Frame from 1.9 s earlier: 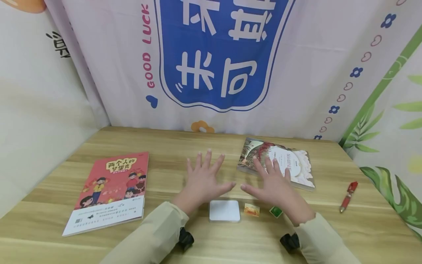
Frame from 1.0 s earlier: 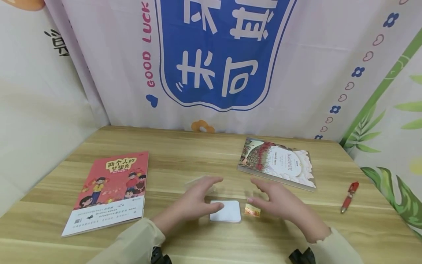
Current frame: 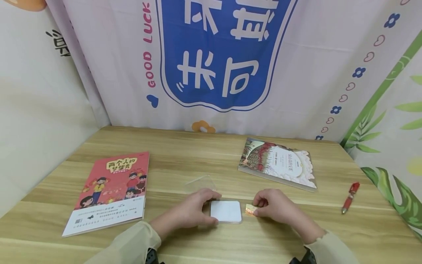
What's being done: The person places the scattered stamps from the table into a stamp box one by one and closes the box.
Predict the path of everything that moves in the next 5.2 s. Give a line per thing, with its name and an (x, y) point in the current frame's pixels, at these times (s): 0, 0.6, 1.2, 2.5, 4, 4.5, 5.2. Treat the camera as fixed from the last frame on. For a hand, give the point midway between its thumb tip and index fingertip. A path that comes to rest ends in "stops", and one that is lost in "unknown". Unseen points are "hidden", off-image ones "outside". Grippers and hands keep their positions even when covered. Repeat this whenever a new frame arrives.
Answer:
orange-yellow stamp: (251, 210) (251, 209) (250, 209) (239, 199) (224, 209) (221, 211) (219, 211)
right hand: (248, 209) (249, 209) (249, 207) (237, 194) (221, 204) (218, 206) (217, 206)

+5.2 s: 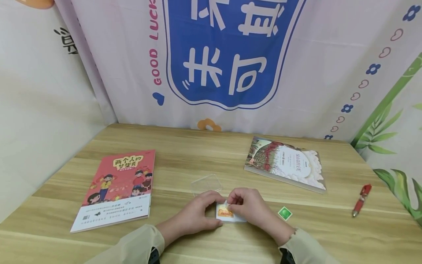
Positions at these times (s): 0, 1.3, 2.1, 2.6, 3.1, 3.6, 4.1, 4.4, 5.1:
green stamp: (285, 213) (285, 213) (285, 213) (285, 214) (284, 214) (284, 215) (284, 212) (284, 212) (276, 207)
right hand: (223, 206) (268, 197) (278, 204) (278, 208) (279, 209) (279, 209) (279, 205) (278, 205) (270, 200)

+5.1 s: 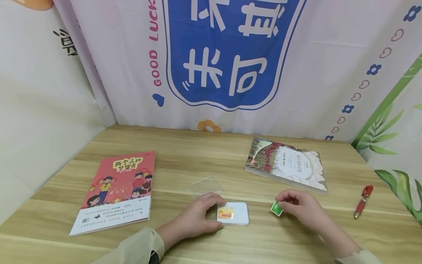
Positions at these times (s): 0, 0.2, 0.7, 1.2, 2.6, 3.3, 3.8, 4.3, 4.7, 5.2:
green stamp: (277, 209) (274, 209) (262, 209) (251, 209) (242, 214) stops
right hand: (271, 202) (267, 201) (256, 201) (245, 202) (233, 207) (234, 189) (211, 185) (207, 186) (207, 186) (214, 185)

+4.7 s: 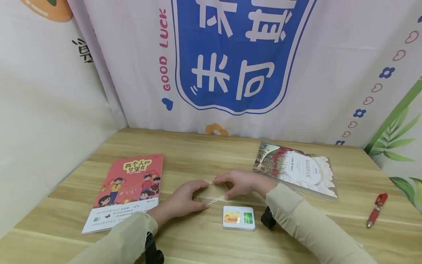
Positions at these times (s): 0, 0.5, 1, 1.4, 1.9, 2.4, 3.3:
clear plastic box lid: (212, 193) (217, 191) (227, 195) (233, 205) (236, 214) (238, 217) (238, 217)
left hand: (204, 193) (208, 192) (214, 197) (220, 205) (224, 212) (226, 215) (227, 215)
right hand: (214, 189) (220, 188) (229, 194) (235, 203) (239, 214) (239, 217) (240, 218)

